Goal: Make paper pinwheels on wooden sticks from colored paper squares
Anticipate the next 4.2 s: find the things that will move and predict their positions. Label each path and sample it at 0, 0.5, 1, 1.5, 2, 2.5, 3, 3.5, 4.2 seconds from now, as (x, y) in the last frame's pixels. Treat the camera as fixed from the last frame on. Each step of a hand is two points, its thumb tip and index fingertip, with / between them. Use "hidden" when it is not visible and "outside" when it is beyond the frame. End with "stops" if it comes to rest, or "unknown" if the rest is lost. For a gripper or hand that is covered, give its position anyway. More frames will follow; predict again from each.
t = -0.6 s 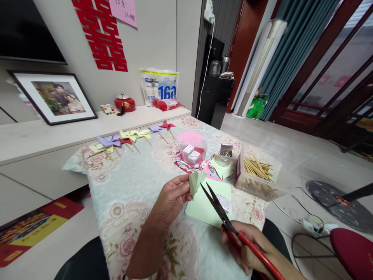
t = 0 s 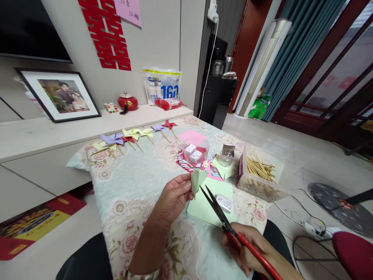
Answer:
red-handled scissors: (234, 234) (233, 234) (233, 234) (233, 234) (235, 234) (244, 241) (245, 245) (243, 244) (242, 243)
creased light green paper square: (198, 180) (198, 181) (199, 181) (199, 182) (200, 184) (206, 193) (207, 198) stops
left hand: (195, 184)/(196, 176) (195, 184)/(195, 177) (196, 184)/(196, 176) (195, 184)/(195, 176) (197, 184)/(195, 179) (201, 190)/(201, 186) (203, 194)/(205, 192) stops
right hand: (232, 252)/(223, 251) (233, 251)/(224, 252) (233, 254)/(225, 252) (235, 252)/(226, 251) (239, 258)/(226, 251) (251, 265)/(238, 259) (246, 268)/(245, 265) (243, 268)/(251, 265) (241, 266)/(244, 263)

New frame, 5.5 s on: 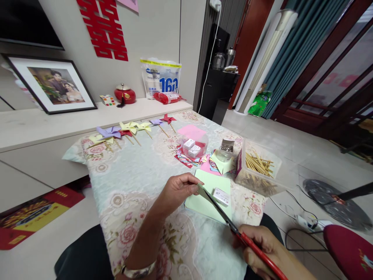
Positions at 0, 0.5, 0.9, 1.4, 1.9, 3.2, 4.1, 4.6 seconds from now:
red-handled scissors: (240, 235) (211, 231) (195, 229) stops
creased light green paper square: (205, 191) (186, 171) (179, 167) (193, 172) (202, 175) (196, 175) stops
left hand: (201, 188)/(202, 186) (182, 170)/(179, 167) (176, 166)/(172, 162) (192, 172)/(188, 165) (198, 174)/(197, 169) (189, 169)/(195, 164) (187, 168)/(193, 160) (190, 175)/(191, 157)

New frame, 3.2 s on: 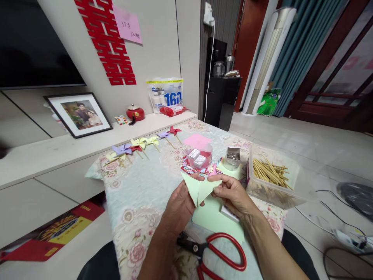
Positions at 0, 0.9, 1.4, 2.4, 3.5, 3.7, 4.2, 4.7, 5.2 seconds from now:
creased light green paper square: (199, 189) (201, 189) (201, 189) (197, 189) (204, 179) (202, 181) (200, 184) (190, 182) (188, 182)
left hand: (190, 184)/(198, 178) (188, 183)/(196, 172) (192, 190)/(194, 170) (197, 185)/(198, 179) (210, 190)/(208, 180) (209, 189)/(204, 179) (205, 188)/(200, 176) (198, 184)/(192, 174) (195, 185)/(191, 177)
right hand: (213, 192)/(210, 180) (217, 190)/(210, 180) (217, 192)/(211, 179) (219, 179)/(209, 180) (211, 180)/(212, 178) (208, 182)/(209, 181) (204, 186)/(206, 183) (219, 178)/(217, 171) (215, 186)/(210, 184)

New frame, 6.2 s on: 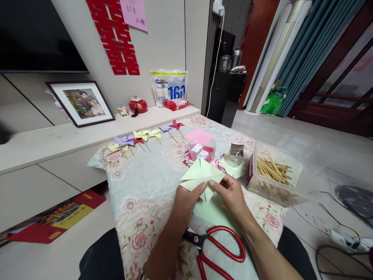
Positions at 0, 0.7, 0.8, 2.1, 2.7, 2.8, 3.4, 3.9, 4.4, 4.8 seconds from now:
creased light green paper square: (202, 177) (202, 174) (202, 174) (195, 179) stops
left hand: (207, 183)/(205, 180) (208, 181)/(211, 174) (205, 179)/(208, 174) (201, 180)/(200, 178) (201, 180)/(199, 179) (201, 180)/(199, 182) (201, 180)/(199, 178) (200, 180)/(198, 181) (203, 182)/(201, 185) (201, 181)/(199, 182)
right hand: (210, 181)/(212, 183) (206, 188)/(204, 185) (205, 190)/(202, 185) (206, 190)/(199, 189) (207, 192)/(196, 194) (206, 193)/(196, 195) (204, 191)/(203, 196) (211, 192)/(199, 192) (205, 191)/(203, 196) (210, 185)/(206, 188)

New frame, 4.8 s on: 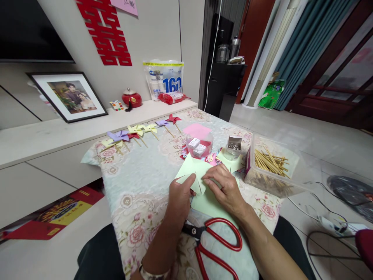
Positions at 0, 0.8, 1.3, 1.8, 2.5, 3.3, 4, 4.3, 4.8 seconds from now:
creased light green paper square: (194, 173) (192, 172) (193, 172) (196, 175) (199, 175) (200, 177) (200, 176) (200, 179) (205, 183)
left hand: (198, 175)/(197, 176) (197, 174)/(195, 172) (200, 175)/(198, 169) (202, 180)/(199, 172) (206, 186)/(206, 180) (207, 188)/(207, 183) (207, 183)/(206, 183) (203, 184)/(203, 184) (204, 186)/(203, 191)
right hand: (207, 179)/(203, 181) (211, 180)/(204, 182) (214, 178)/(206, 175) (210, 184)/(206, 186) (208, 181)/(207, 185) (209, 181)/(209, 186) (209, 181)/(208, 186) (217, 176)/(216, 163) (218, 186)/(198, 156)

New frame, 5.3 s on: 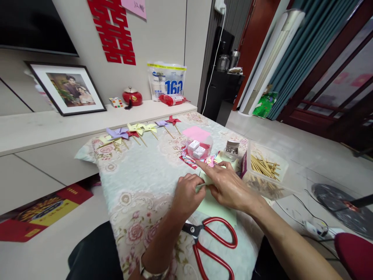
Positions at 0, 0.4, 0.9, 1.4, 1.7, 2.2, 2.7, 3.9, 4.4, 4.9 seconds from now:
creased light green paper square: (203, 182) (204, 181) (208, 173) (203, 176) (203, 177) (201, 180) stops
left hand: (202, 186)/(204, 192) (203, 187)/(205, 188) (205, 175)/(207, 168) (208, 180)/(207, 173) (206, 179)/(207, 173) (204, 179)/(205, 173) (205, 181)/(206, 176) (207, 184)/(208, 182) stops
right hand: (215, 187)/(195, 162) (216, 187)/(198, 162) (211, 177)/(215, 151) (205, 180)/(210, 156) (205, 181)/(210, 157) (218, 186)/(214, 184) (216, 189)/(209, 185) (209, 188)/(213, 195) stops

